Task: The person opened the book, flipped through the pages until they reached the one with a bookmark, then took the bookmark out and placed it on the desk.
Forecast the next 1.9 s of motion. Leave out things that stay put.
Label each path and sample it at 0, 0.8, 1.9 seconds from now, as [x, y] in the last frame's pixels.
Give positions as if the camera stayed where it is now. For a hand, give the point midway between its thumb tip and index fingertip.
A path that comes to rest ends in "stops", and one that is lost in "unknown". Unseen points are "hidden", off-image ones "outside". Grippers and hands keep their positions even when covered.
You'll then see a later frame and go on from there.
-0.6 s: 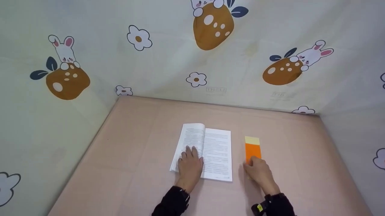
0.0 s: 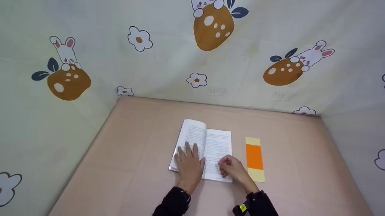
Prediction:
paperback book: [204, 152] [212, 151] [216, 154]
left hand: [197, 152] [197, 147] [210, 165]
right hand: [216, 165] [217, 162] [227, 154]

